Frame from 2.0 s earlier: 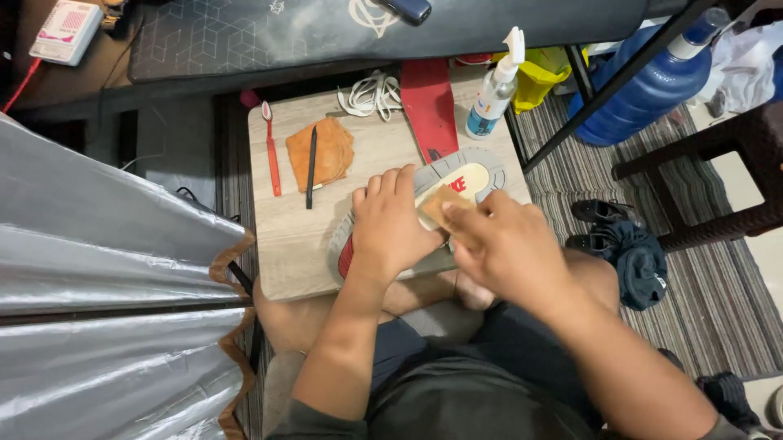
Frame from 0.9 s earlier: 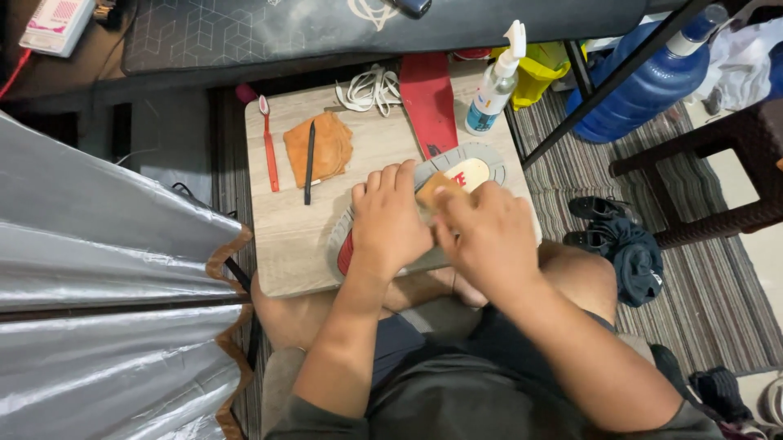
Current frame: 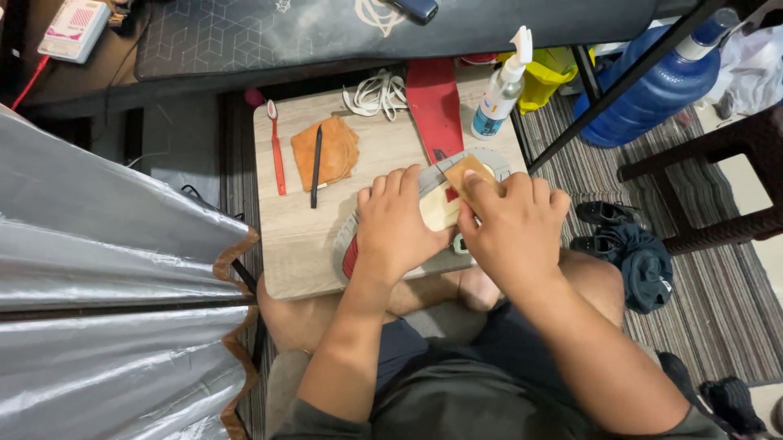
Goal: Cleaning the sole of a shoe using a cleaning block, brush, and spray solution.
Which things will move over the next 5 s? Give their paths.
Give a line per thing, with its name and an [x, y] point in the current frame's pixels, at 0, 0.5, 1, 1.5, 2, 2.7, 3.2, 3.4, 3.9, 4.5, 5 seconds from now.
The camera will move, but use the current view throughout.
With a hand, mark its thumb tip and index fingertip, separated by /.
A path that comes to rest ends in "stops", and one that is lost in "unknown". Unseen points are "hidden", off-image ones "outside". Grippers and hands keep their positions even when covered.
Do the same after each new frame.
wooden scrub brush: [472, 181] [447, 194] [481, 175] [480, 177] [474, 179] [473, 181] [459, 190] [484, 172] [459, 188] [494, 171] [478, 167]
left hand: [448, 237]/[417, 169] [435, 227]/[417, 168] [454, 234]/[417, 170] [454, 233]/[418, 168] [451, 233]/[417, 168] [450, 234]/[417, 168] [451, 233]/[417, 167] [455, 232]/[419, 168] [446, 232]/[414, 165] [438, 248]/[399, 177] [437, 247]/[399, 180]
right hand: [463, 197]/[469, 181] [436, 213]/[442, 198] [472, 192]/[478, 173] [468, 193]/[476, 174] [463, 197]/[471, 176] [463, 198]/[470, 178] [452, 215]/[461, 194] [476, 190]/[486, 173] [448, 215]/[458, 187] [482, 191]/[494, 160] [475, 189]/[484, 167]

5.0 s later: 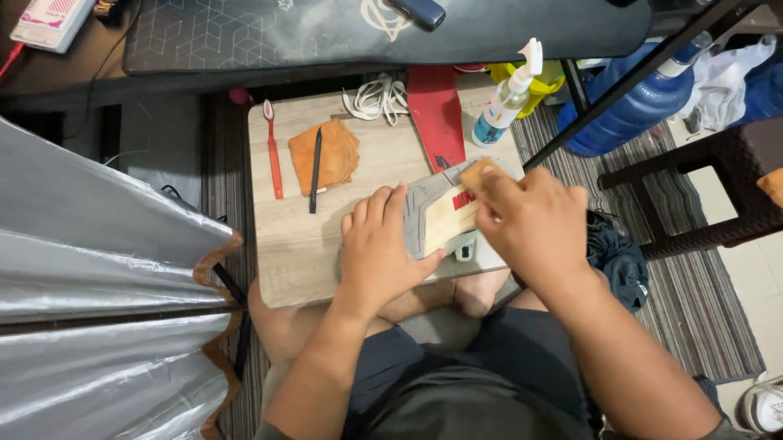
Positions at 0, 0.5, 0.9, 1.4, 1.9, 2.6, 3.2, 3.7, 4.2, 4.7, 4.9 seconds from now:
wooden scrub brush: [483, 177] [466, 192] [448, 200] [472, 187] [495, 182] [492, 178] [487, 177] [466, 181] [441, 201] [448, 193] [456, 187]
right hand: [480, 199]/[489, 178] [461, 214]/[470, 190] [447, 224]/[450, 194] [463, 206]/[471, 180] [483, 201]/[494, 172] [481, 198]/[493, 169] [477, 194]/[487, 170] [463, 200]/[472, 177] [434, 218]/[442, 197] [443, 214]/[452, 189] [454, 207]/[460, 189]

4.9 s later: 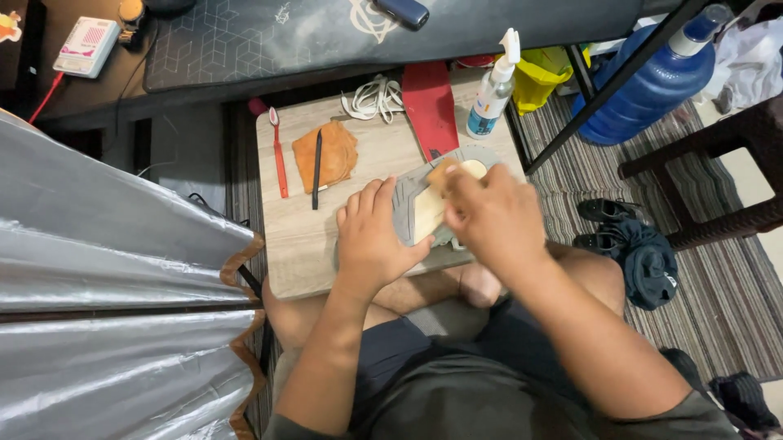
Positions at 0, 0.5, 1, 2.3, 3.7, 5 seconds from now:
wooden scrub brush: [448, 177] [428, 194] [469, 172] [459, 176] [473, 169] [453, 176]
right hand: [447, 197]/[451, 179] [422, 215]/[430, 196] [462, 196]/[453, 158] [424, 204]/[435, 163] [437, 194]/[449, 158] [419, 206]/[426, 168]

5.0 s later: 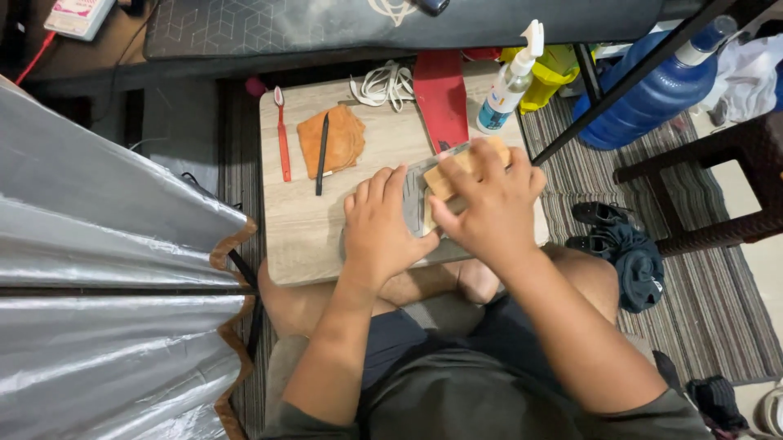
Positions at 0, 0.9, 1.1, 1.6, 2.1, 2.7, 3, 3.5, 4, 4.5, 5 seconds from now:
wooden scrub brush: [466, 169] [506, 156] [535, 145] [521, 151] [470, 173] [461, 181] [532, 146] [499, 163] [505, 153] [514, 151] [496, 168]
right hand: [430, 197]/[440, 159] [454, 183]/[459, 152] [480, 170]/[490, 136] [468, 178]/[477, 143] [431, 208]/[430, 168] [421, 212]/[417, 180] [479, 175]/[489, 141] [452, 194]/[458, 163] [454, 186]/[463, 151] [478, 193]/[485, 157] [457, 207]/[466, 178]

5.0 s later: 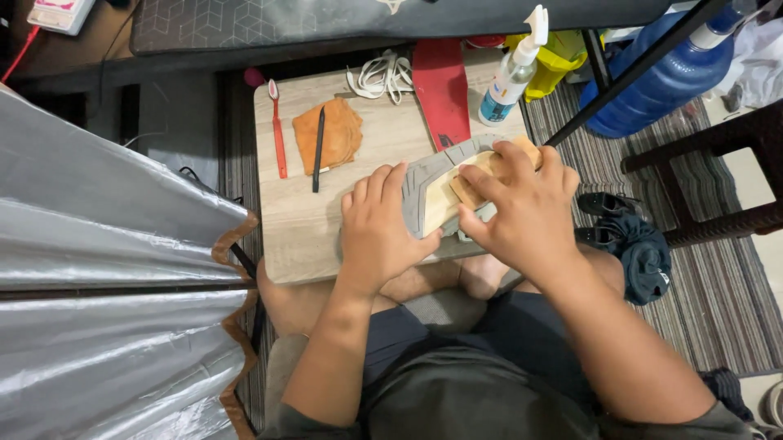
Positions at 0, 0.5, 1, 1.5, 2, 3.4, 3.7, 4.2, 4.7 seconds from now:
wooden scrub brush: [495, 172] [487, 177] [585, 188] [518, 204] [501, 199] stops
clear spray bottle with blue label: [509, 78] [509, 78] [509, 78] [509, 78] [509, 78] [518, 279] [514, 274] [508, 260] [531, 253]
right hand: [456, 204]/[465, 174] [441, 201]/[448, 166] [635, 162]/[567, 155] [520, 197]/[512, 201] [532, 143]/[545, 134] [497, 228]/[483, 216] [492, 215]/[484, 222] [484, 200]/[480, 208] [513, 182]/[499, 192]

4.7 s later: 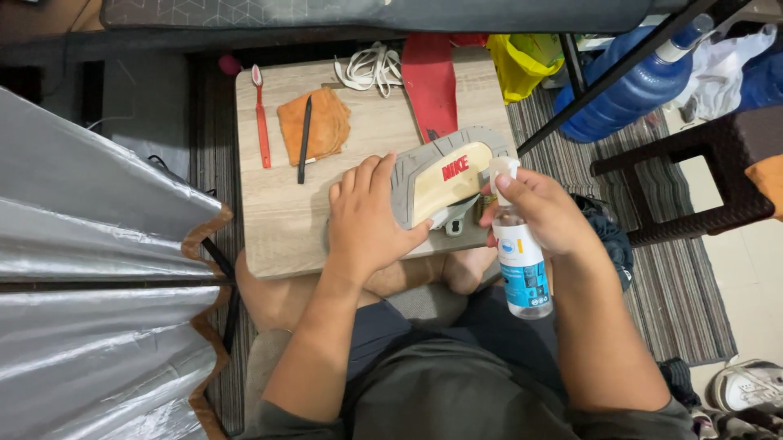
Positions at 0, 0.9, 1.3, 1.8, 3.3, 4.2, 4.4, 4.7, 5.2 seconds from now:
wooden scrub brush: [505, 194] [505, 194] [505, 194] [505, 194] [570, 178] [435, 169] [474, 135] [448, 154] [455, 145]
clear spray bottle with blue label: [519, 249] [549, 86] [505, 79] [506, 84] stops
right hand: [504, 178]/[487, 188] [577, 28]/[585, 10] [509, 49]/[529, 27] [528, 81]/[545, 45] [544, 191]/[571, 168] [426, 195]/[428, 173] [468, 163]/[468, 151] [437, 176]/[435, 163] [450, 179]/[444, 170]

